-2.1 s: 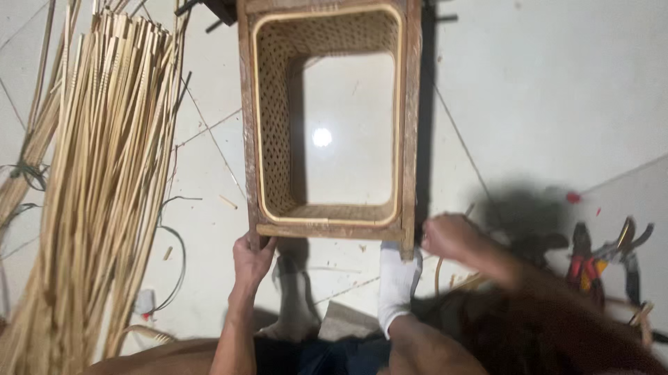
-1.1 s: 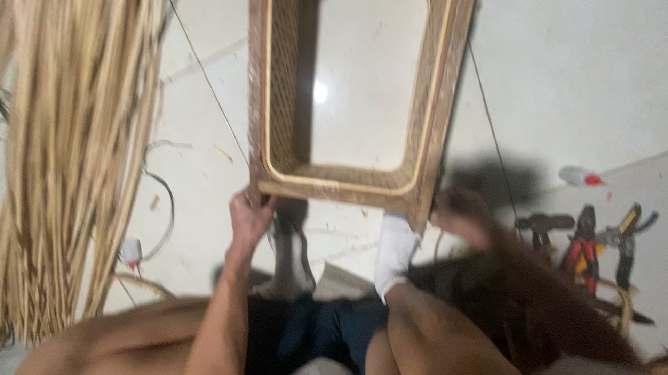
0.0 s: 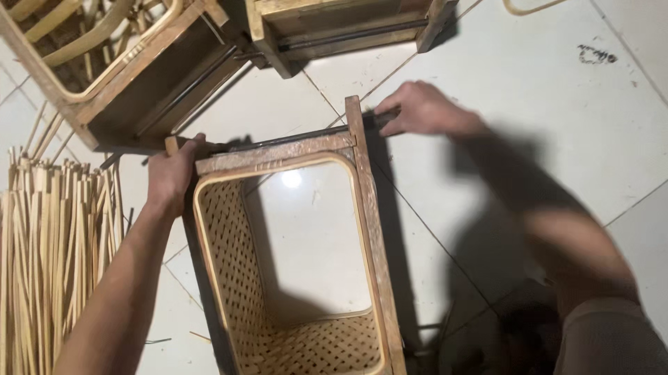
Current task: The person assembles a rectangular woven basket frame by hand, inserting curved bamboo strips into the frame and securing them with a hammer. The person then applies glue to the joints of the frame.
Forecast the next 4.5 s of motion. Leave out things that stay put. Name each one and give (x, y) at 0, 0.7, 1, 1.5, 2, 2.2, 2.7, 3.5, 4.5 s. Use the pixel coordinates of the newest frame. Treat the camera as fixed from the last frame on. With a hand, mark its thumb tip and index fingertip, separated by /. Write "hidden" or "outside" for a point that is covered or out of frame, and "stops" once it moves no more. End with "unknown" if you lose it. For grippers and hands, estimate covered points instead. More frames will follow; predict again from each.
wooden mold with open woven basket: (292, 266) (303, 279) (295, 267) (289, 272) (279, 269) (282, 266) (283, 262) (305, 242) (289, 248)
dark metal socket wrench: (384, 118) hidden hidden hidden hidden (358, 131) (367, 133) hidden hidden
left hand: (198, 139)/(202, 153) (206, 157)/(205, 172) (195, 149)/(204, 161) (192, 147)/(203, 151) (186, 153)/(198, 155) (182, 152)/(196, 153) (188, 146)/(204, 147) (178, 140)/(187, 150) (183, 137)/(196, 147)
right hand: (383, 135)/(378, 115) (386, 126)/(387, 125) (388, 130)/(394, 130) (383, 114)/(374, 120) (382, 146)/(376, 139) (378, 148)/(380, 158) (374, 147)/(385, 155) (361, 138)/(361, 120) (371, 128)/(381, 122)

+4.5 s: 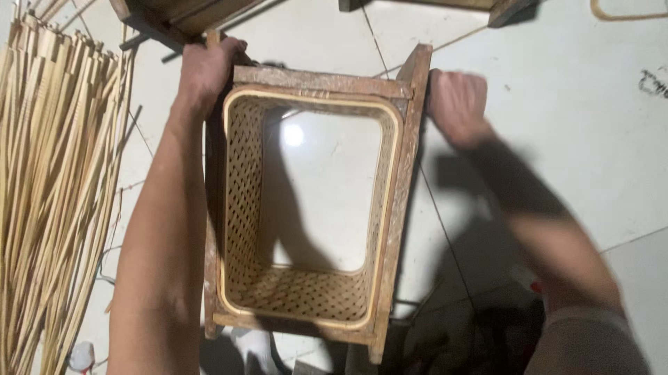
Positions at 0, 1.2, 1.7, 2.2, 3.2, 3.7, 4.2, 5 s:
wooden mold with open woven basket: (310, 200) (345, 192) (346, 184) (345, 190) (348, 182) (354, 180) (353, 173) (354, 160)
dark metal socket wrench: hidden (465, 356) (478, 367) (428, 320) (433, 333) hidden hidden (556, 362)
left hand: (238, 54)/(246, 69) (281, 311)/(267, 272) (253, 330)/(232, 281) (271, 301)/(264, 295) (274, 296)/(266, 296) (277, 300)/(269, 296) (287, 297)/(278, 290) (294, 289)/(288, 281)
right hand: (430, 95)/(441, 91) (452, 329)/(448, 312) (428, 317)/(439, 321) (420, 307)/(423, 297) (419, 300)/(421, 290) (426, 324)/(427, 301) (444, 305)/(450, 303) (457, 313)/(460, 315)

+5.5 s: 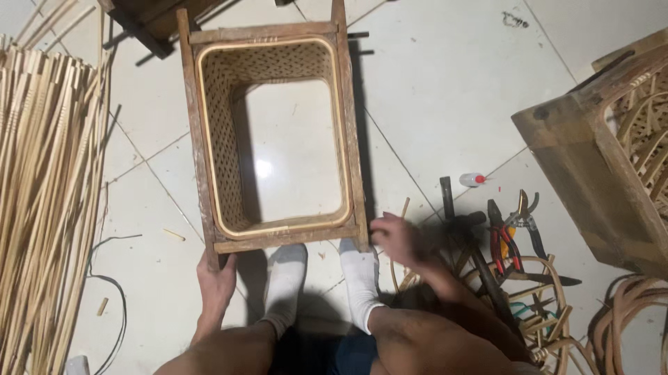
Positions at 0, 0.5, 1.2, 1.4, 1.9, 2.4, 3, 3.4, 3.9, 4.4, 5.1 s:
wooden mold with open woven basket: (277, 135) (279, 133) (322, 128) (331, 135) (402, 139) (424, 98) (432, 87) outside (480, 35) stops
red-handled pliers: (500, 235) (500, 235) (500, 235) (500, 235) (500, 235) (500, 235) (500, 235) (500, 235) (500, 235) (500, 235) (497, 304)
pruning shears with yellow and black handles: (521, 217) (521, 217) (521, 217) (521, 217) (521, 217) (521, 217) (521, 217) (521, 217) (521, 217) (532, 242) (514, 262)
left hand: (233, 251)/(228, 240) (231, 250)/(224, 236) (260, 238)/(254, 213) (265, 242)/(257, 215) (282, 192)/(289, 153) (301, 95)/(312, 76) (306, 96)/(317, 76) (433, 8)/outside (303, 160)/(298, 148) (278, 263)/(288, 253) (276, 267)/(281, 258)
right hand: (381, 226)/(376, 227) (373, 236)/(371, 211) (363, 259)/(382, 240) (380, 243)/(393, 247) (370, 273)/(387, 274) (342, 217)/(366, 225) (348, 227)/(367, 234) (515, 109)/(534, 128) (537, 195)/(541, 182) (507, 240)/(539, 237) (467, 298)/(504, 282)

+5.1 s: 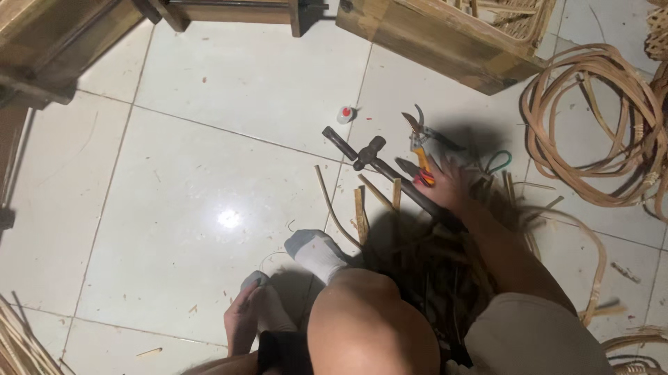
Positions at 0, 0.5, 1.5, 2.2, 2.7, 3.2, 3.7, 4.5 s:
wooden mold with woven basket and curved bamboo ribs: (459, 23) (459, 23) (459, 23) outside (404, 7) (266, 112) (246, 158) (169, 191)
red-handled pliers: (420, 175) (430, 204) stops
pruning shears with yellow and black handles: (421, 133) (427, 151) (425, 160) stops
small glue bottle with red cap: (345, 115) (345, 115) (430, 98) (426, 114) (424, 124) stops
left hand: (258, 296)/(257, 286) (264, 291)/(262, 284) (262, 279)/(263, 276) (266, 283)/(271, 282) (257, 295)/(262, 295) (187, 241)/(146, 216) (221, 267)/(196, 239) (225, 309)/(214, 278)
right hand: (414, 188)/(427, 153) (428, 173)/(440, 152) (427, 99)/(444, 78) outside (327, 52)/(348, 51) (250, 232)/(256, 209) (296, 194)/(315, 161) (355, 175)/(352, 170)

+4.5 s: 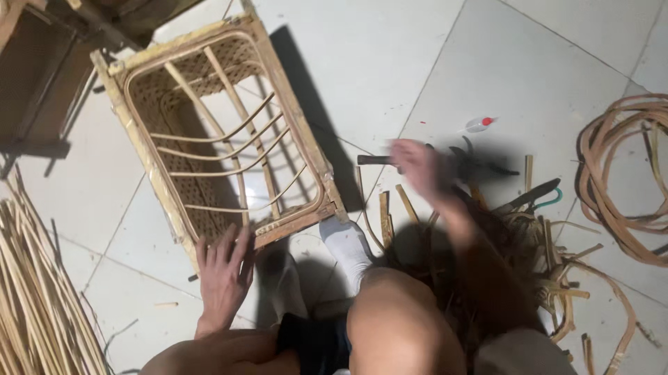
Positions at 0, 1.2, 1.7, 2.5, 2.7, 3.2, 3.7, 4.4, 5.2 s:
wooden mold with woven basket and curved bamboo ribs: (217, 141) (228, 148) (234, 158) (246, 145) (253, 134) (244, 131) (244, 136) (248, 152) (243, 155)
ball-peen hammer: hidden (326, 149) (346, 170) (283, 212) (245, 237) (154, 198) (118, 150) (87, 109) (185, 27)
left hand: (251, 255)/(244, 225) (179, 244)/(172, 231) (194, 239)/(186, 224) (206, 241)/(200, 229) (187, 243)/(208, 231) (168, 255)/(197, 238) (188, 238)/(189, 230) (171, 211)/(170, 204) (171, 210)/(171, 200)
right hand: (393, 152)/(392, 147) (341, 183)/(331, 166) (362, 203)/(350, 184) (305, 232)/(291, 208) (266, 247)/(244, 224) (169, 202)/(154, 186) (115, 161)/(112, 149) (94, 129)/(95, 119) (190, 34)/(191, 24)

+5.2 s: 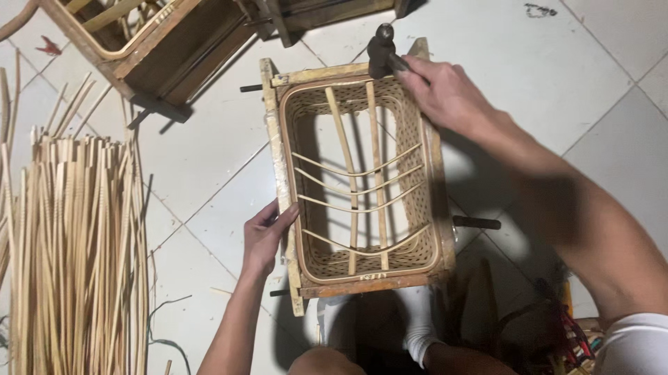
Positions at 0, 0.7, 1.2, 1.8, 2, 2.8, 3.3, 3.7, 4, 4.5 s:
wooden mold with woven basket and curved bamboo ribs: (360, 177) (366, 173) (367, 174) (384, 181) (379, 178) (380, 183) (372, 177) (364, 177) (368, 170) (398, 172)
ball-peen hammer: (382, 54) (466, 152) (466, 197) (449, 291) (404, 291) (316, 202) (441, 57) (459, 112) (458, 238) (516, 163)
left hand: (294, 211)/(290, 198) (309, 224)/(287, 205) (317, 299)/(360, 277) (357, 294)/(366, 276) (309, 269)/(284, 250) (350, 297)/(333, 272) (349, 289)/(343, 266) (347, 293)/(341, 269) (355, 290)/(344, 267) (331, 160)/(339, 142)
right hand: (407, 74)/(403, 61) (475, 176)/(467, 155) (484, 228)/(477, 204) (471, 326)/(466, 292) (438, 324)/(422, 283) (347, 222)/(339, 197) (458, 86)/(448, 67) (475, 144)/(466, 123) (484, 273)/(480, 248) (513, 187)/(517, 185)

